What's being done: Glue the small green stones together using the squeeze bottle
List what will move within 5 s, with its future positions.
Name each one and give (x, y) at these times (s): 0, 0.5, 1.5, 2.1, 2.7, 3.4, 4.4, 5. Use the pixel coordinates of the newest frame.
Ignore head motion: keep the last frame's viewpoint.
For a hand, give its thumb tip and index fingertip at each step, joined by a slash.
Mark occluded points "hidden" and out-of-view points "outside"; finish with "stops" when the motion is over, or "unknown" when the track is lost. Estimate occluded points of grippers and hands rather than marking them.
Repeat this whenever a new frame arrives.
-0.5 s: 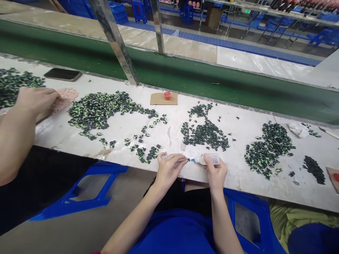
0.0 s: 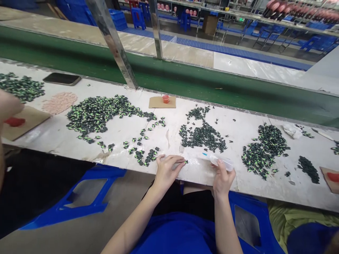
clear squeeze glue bottle with blue tip: (219, 162) (201, 156) (198, 155) (198, 155) (198, 155) (198, 155) (198, 156) (222, 163)
small two-tone green stone: (186, 162) (186, 161) (192, 165) (192, 166) (194, 168) (196, 171) hidden hidden
left hand: (184, 162)/(185, 162) (184, 163)/(186, 162) (189, 166)/(193, 163) (189, 166)/(194, 166) (193, 170)/(196, 168) (193, 173)/(197, 172) (158, 149)/(164, 150) (184, 156)/(188, 160)
right hand: (219, 158)/(216, 159) (194, 160)/(205, 151) (203, 169)/(199, 163) (194, 169)/(192, 168) (197, 171)/(195, 169) (197, 174)/(200, 167) (189, 164)/(198, 148) (222, 164)/(220, 163)

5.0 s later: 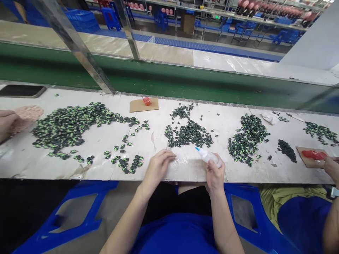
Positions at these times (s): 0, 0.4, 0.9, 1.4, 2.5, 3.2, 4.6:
clear squeeze glue bottle with blue tip: (209, 157) (201, 158) (193, 156) (192, 156) (201, 154) (179, 153) (179, 153)
left hand: (171, 156)/(177, 159) (173, 162)/(176, 158) (173, 161)/(175, 157) (174, 161)/(175, 157) (174, 160)/(176, 157) (173, 163)/(175, 162) (168, 159)/(171, 158)
right hand: (208, 158)/(208, 156) (199, 153)/(200, 157) (191, 153)/(193, 158) (190, 153)/(193, 158) (199, 153)/(200, 154) (210, 143)/(206, 142) (212, 143)/(213, 145)

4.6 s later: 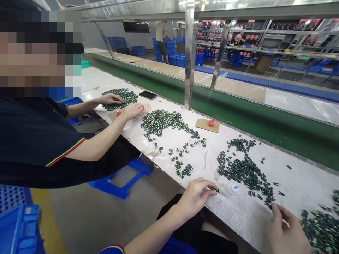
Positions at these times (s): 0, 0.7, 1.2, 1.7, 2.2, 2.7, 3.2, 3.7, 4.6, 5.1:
clear squeeze glue bottle with blue tip: (231, 189) (231, 189) (231, 189) (231, 189) (231, 189) (231, 189) (231, 189) (253, 205) (241, 203) (241, 203)
small two-tone green stone: (217, 190) (227, 201) (225, 203) (226, 205) (226, 208) (279, 221) hidden hidden hidden hidden
small dark green stone: (271, 206) (230, 201) (228, 203) (228, 206) (228, 209) (280, 222) hidden hidden hidden hidden
left hand: (215, 191)/(218, 191) (225, 200)/(231, 201) (223, 201)/(229, 203) (224, 205)/(228, 203) (225, 210)/(229, 209) (204, 183)/(211, 179) (183, 166)/(191, 169) (214, 193)/(218, 197) (209, 192)/(214, 188) (210, 192)/(213, 189)
right hand: (271, 204)/(270, 207) (232, 203)/(229, 200) (229, 205)/(228, 204) (229, 209)/(230, 205) (226, 211)/(231, 205) (281, 227)/(278, 222) (225, 199)/(234, 186) (243, 208)/(250, 206) (237, 197)/(234, 203) (236, 197)/(234, 205)

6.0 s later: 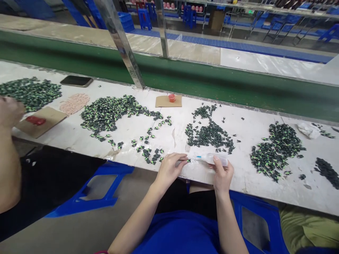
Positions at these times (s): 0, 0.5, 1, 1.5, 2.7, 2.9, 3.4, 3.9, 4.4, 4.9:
clear squeeze glue bottle with blue tip: (216, 159) (199, 155) (199, 154) (199, 154) (199, 154) (199, 154) (199, 154) (199, 154) (207, 159) (218, 161)
small two-tone green stone: (189, 160) (189, 162) (187, 160) (196, 163) (199, 167) (199, 170) (210, 171) hidden hidden hidden
small dark green stone: hidden hidden (223, 151) (213, 162) (201, 167) (201, 170) (211, 171) hidden hidden hidden
left hand: (185, 161)/(188, 157) (186, 161)/(189, 162) (182, 161)/(186, 161) (192, 164)/(197, 162) (197, 169)/(201, 165) (197, 171)/(202, 169) (198, 175)/(201, 161) (164, 149)/(163, 152) (174, 153)/(177, 154) (188, 164)/(193, 159)
right hand: (213, 156)/(212, 159) (198, 159)/(207, 151) (223, 149)/(222, 152) (215, 163)/(213, 162) (202, 171)/(205, 157) (202, 172)/(204, 159) (215, 172)/(214, 167) unknown

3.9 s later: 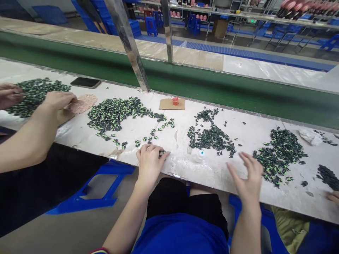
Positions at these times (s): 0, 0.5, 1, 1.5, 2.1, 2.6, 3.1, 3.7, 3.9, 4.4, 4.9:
clear squeeze glue bottle with blue tip: (200, 155) (208, 162) (219, 164) (215, 164) (214, 163) (215, 164) (218, 165) (204, 159) stops
small dark green stone: hidden hidden hidden hidden hidden hidden hidden hidden hidden (232, 156) (206, 166)
left hand: (167, 150)/(165, 153) (176, 155)/(179, 155) (189, 166)/(194, 162) (190, 165)/(193, 162) (191, 165)/(193, 162) (190, 166)/(193, 163) (190, 166)/(193, 163) (191, 165)/(193, 165) (188, 165)/(191, 165) (186, 164)/(191, 162) (196, 168)/(200, 166)

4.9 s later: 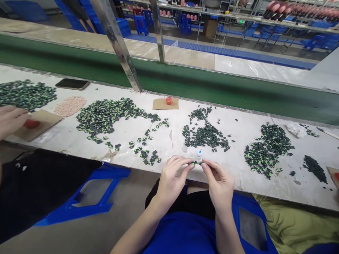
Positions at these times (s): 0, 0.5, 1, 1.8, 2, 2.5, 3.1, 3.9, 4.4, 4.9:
clear squeeze glue bottle with blue tip: (199, 155) (199, 155) (199, 155) (199, 155) (199, 155) (199, 155) (209, 157) (209, 160) stops
small two-tone green stone: (194, 163) (194, 166) (196, 169) (194, 171) (197, 173) hidden hidden hidden hidden hidden
small dark green stone: (201, 162) (195, 165) (197, 168) (195, 170) (198, 173) hidden hidden hidden hidden hidden
left hand: (191, 165)/(195, 162) (190, 165)/(198, 165) (193, 171)/(198, 169) (193, 173)/(197, 173) (196, 177)/(201, 173) (153, 152)/(155, 152) (179, 157)/(183, 159) (187, 164)/(188, 163) stops
right hand: (203, 165)/(200, 162) (197, 169)/(194, 166) (199, 171)/(200, 163) (195, 174)/(194, 167) (199, 176)/(197, 168) (221, 158)/(236, 145) (201, 161)/(209, 158) (205, 156)/(205, 161) stops

